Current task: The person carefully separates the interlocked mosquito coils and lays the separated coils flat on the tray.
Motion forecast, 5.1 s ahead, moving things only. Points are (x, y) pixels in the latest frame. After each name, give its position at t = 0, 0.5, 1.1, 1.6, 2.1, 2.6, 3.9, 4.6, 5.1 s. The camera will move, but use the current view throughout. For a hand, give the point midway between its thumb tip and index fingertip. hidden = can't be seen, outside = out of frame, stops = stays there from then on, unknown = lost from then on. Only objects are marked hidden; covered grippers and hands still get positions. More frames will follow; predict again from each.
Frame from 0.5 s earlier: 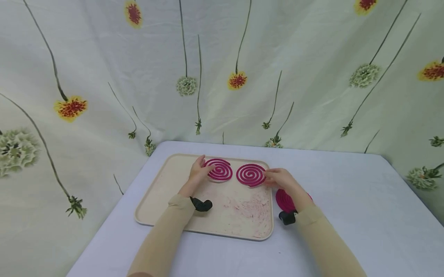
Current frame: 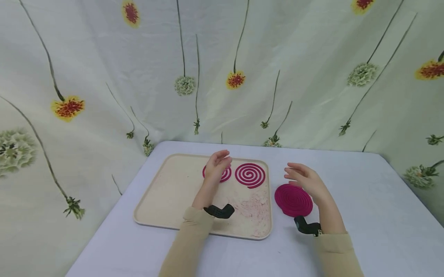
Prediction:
pink spiral mosquito coil: (293, 200) (293, 200) (293, 200) (295, 201) (291, 196) (279, 180) (279, 168) (282, 169) (279, 174)
pink spiral mosquito coil: (293, 200) (293, 200) (293, 200) (295, 201) (291, 196) (279, 180) (280, 168) (283, 169) (279, 174)
left hand: (221, 155) (263, 174) (276, 187) (277, 189) (273, 187) (264, 178) (266, 168) (268, 172) (266, 178)
right hand: (279, 168) (290, 176) (296, 182) (296, 185) (290, 177) (273, 171) (272, 167) (274, 168) (272, 172)

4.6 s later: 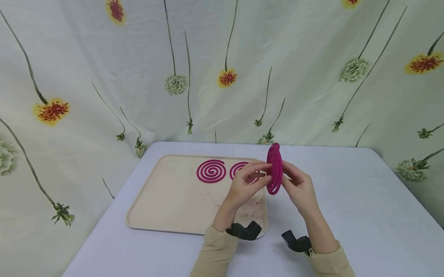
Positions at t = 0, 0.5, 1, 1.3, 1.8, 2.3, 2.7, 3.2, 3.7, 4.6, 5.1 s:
pink spiral mosquito coil: (274, 168) (271, 173) (271, 182) (271, 181) (271, 183) (270, 186) (271, 186) (271, 188) (267, 189) (255, 193) (257, 203)
pink spiral mosquito coil: (275, 168) (272, 173) (273, 182) (274, 182) (275, 185) (275, 186) (275, 186) (278, 189) (280, 189) (283, 197) (286, 206)
left hand: (262, 171) (260, 177) (260, 183) (260, 181) (259, 180) (258, 180) (259, 180) (260, 181) (259, 181) (239, 180) (241, 191)
right hand: (267, 167) (265, 171) (265, 176) (267, 176) (266, 178) (266, 180) (266, 179) (268, 181) (268, 180) (272, 187) (277, 198)

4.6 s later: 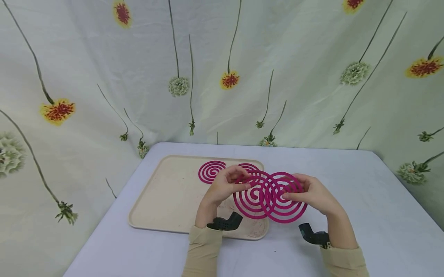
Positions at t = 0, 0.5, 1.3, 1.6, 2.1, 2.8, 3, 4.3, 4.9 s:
pink spiral mosquito coil: (256, 194) (258, 204) (256, 180) (258, 167) (261, 193) (255, 165) (257, 160) (253, 161) (260, 198)
pink spiral mosquito coil: (284, 198) (288, 207) (280, 182) (281, 170) (284, 197) (280, 169) (282, 162) (278, 171) (288, 191)
left hand: (241, 181) (242, 191) (241, 171) (239, 163) (246, 188) (244, 166) (244, 162) (242, 159) (246, 179)
right hand: (274, 188) (278, 199) (274, 174) (277, 167) (282, 196) (276, 169) (276, 165) (277, 166) (281, 181)

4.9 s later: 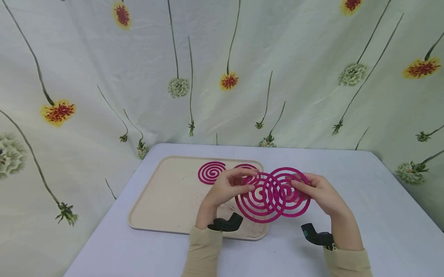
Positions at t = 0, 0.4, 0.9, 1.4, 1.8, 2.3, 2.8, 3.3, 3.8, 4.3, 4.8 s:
pink spiral mosquito coil: (259, 198) (259, 203) (263, 173) (263, 175) (261, 188) (264, 155) (261, 189) (260, 175) (261, 156) (260, 188) (255, 165)
pink spiral mosquito coil: (287, 192) (286, 199) (285, 170) (286, 177) (286, 190) (286, 164) (288, 189) (286, 179) (287, 163) (289, 196) (284, 175)
left hand: (246, 180) (250, 188) (244, 164) (247, 171) (249, 181) (247, 159) (250, 183) (247, 171) (245, 159) (250, 185) (245, 164)
right hand: (280, 182) (283, 195) (280, 168) (279, 178) (280, 188) (282, 165) (283, 187) (277, 180) (280, 163) (281, 192) (276, 171)

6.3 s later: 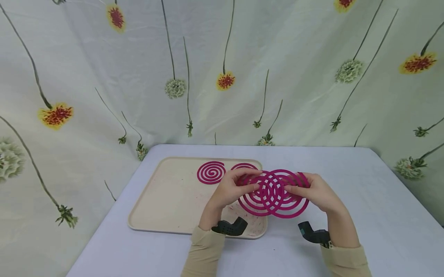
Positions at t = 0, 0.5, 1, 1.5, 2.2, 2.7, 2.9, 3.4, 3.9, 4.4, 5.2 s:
pink spiral mosquito coil: (259, 193) (262, 168) (254, 200) (257, 178) (256, 179) (257, 174) (255, 172) (260, 177) (253, 165) (246, 160) (237, 164)
pink spiral mosquito coil: (285, 194) (285, 165) (280, 203) (282, 167) (282, 175) (285, 170) (282, 173) (285, 175) (290, 162) (296, 159) (286, 168)
left hand: (250, 178) (244, 161) (247, 185) (239, 170) (239, 166) (236, 163) (233, 161) (243, 175) (235, 165) (226, 158) (217, 160)
right hand: (277, 187) (281, 162) (275, 194) (280, 168) (276, 174) (274, 171) (275, 170) (281, 166) (287, 159) (296, 156) (294, 159)

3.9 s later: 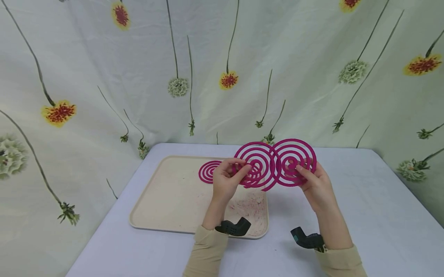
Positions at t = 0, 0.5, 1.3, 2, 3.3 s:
pink spiral mosquito coil: (256, 165) (249, 160) (240, 164) (210, 176) (205, 201)
pink spiral mosquito coil: (293, 162) (299, 160) (288, 169) (267, 163) (246, 205)
left hand: (238, 165) (229, 157) (220, 160) (193, 167) (191, 188)
right hand: (290, 160) (299, 157) (297, 160) (274, 166) (250, 192)

